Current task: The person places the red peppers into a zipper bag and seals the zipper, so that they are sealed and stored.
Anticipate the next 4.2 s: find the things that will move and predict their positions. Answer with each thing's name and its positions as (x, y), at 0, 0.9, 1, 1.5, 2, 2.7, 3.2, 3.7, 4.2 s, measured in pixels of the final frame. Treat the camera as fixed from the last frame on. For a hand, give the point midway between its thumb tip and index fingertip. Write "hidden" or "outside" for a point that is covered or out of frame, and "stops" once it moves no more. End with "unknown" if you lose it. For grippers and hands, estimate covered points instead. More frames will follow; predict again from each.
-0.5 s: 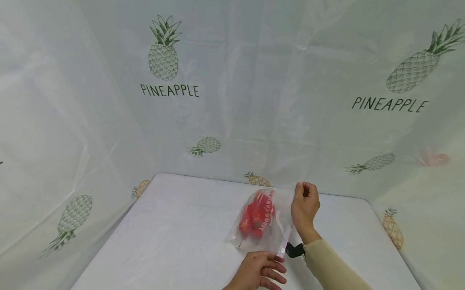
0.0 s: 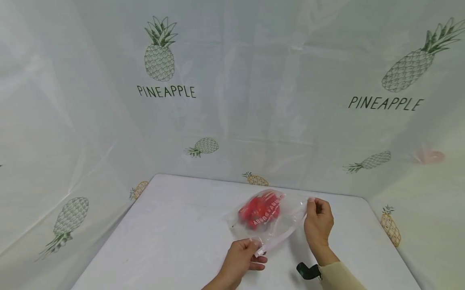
clear zipper bag of red peppers: (267, 218) (257, 217) stops
left hand: (264, 249) (225, 234) (224, 236) (220, 247) (218, 245) (222, 250) (224, 251) stops
right hand: (316, 203) (299, 250) (298, 251) (296, 255) (296, 257) (297, 251) (256, 252) (227, 254) (223, 254)

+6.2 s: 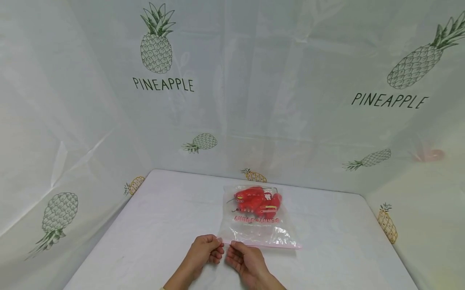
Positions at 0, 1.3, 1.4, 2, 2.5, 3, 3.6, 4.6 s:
left hand: (224, 247) (219, 242) (219, 242) (219, 241) (218, 242) (218, 244) stops
right hand: (231, 247) (252, 247) (255, 247) (266, 248) (269, 249) (268, 249) (282, 251) (290, 253)

